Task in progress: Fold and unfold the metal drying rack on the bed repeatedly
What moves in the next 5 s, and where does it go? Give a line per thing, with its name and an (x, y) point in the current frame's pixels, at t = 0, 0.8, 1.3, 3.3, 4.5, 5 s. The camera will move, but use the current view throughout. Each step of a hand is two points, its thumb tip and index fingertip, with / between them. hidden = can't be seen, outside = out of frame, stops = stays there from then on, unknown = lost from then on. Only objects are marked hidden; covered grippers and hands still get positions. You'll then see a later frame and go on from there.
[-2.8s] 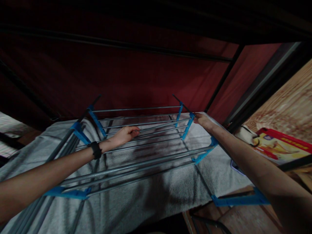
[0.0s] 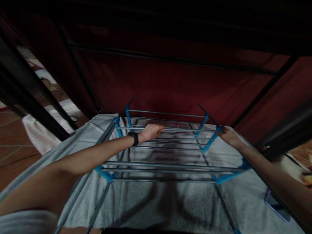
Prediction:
metal drying rack with blue connectors: (166, 156) (168, 156) (165, 156) (157, 155) stops
left hand: (163, 130)/(165, 130) (162, 129)/(162, 129) (121, 115)/(125, 121) (125, 118)/(123, 122) (126, 118)/(125, 121) (125, 118)/(126, 122)

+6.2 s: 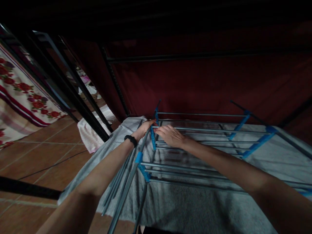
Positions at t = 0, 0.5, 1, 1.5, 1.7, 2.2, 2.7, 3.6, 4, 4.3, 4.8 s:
right hand: (161, 136)/(157, 134) (168, 144)/(167, 144) (165, 142)/(166, 142) (156, 143)/(155, 141) (156, 142)/(156, 143) (155, 141)/(157, 141) (155, 139)/(157, 139) (156, 137)/(156, 137) (156, 137)/(156, 137) (155, 137)/(155, 135) (158, 138)/(157, 136)

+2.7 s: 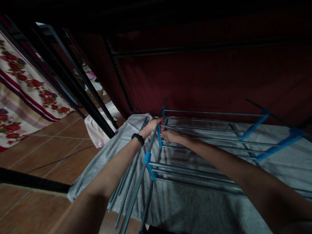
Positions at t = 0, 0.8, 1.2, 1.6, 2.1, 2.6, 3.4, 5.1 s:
right hand: (161, 137)/(163, 138) (161, 135)/(162, 135) (162, 135)/(161, 135) (161, 135)/(160, 133) (164, 136)/(163, 134) (177, 136)/(176, 136) (181, 131)/(181, 129) (185, 137)/(186, 132)

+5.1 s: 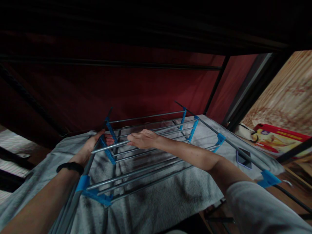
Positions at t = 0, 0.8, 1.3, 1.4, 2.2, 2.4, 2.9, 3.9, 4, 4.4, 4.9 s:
grey metal rod: (149, 135) (152, 140) (151, 138) (151, 139) (154, 132) stops
right hand: (127, 146)/(131, 141) (130, 153)/(133, 147) (130, 150)/(132, 145) (130, 149)/(132, 144) (129, 142)/(132, 140) (129, 139)/(132, 138) (129, 139)/(127, 138) (104, 143)/(107, 143) (104, 143)/(106, 144) (103, 142)/(105, 142) (105, 144)/(107, 143)

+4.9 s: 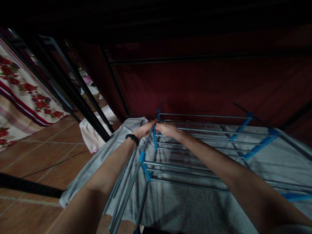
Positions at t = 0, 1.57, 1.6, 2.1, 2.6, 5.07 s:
right hand: (156, 129)/(157, 129) (160, 130)/(161, 127) (161, 130)/(162, 128) (162, 130)/(164, 129) (164, 136)/(160, 134) (224, 222)/(214, 211)

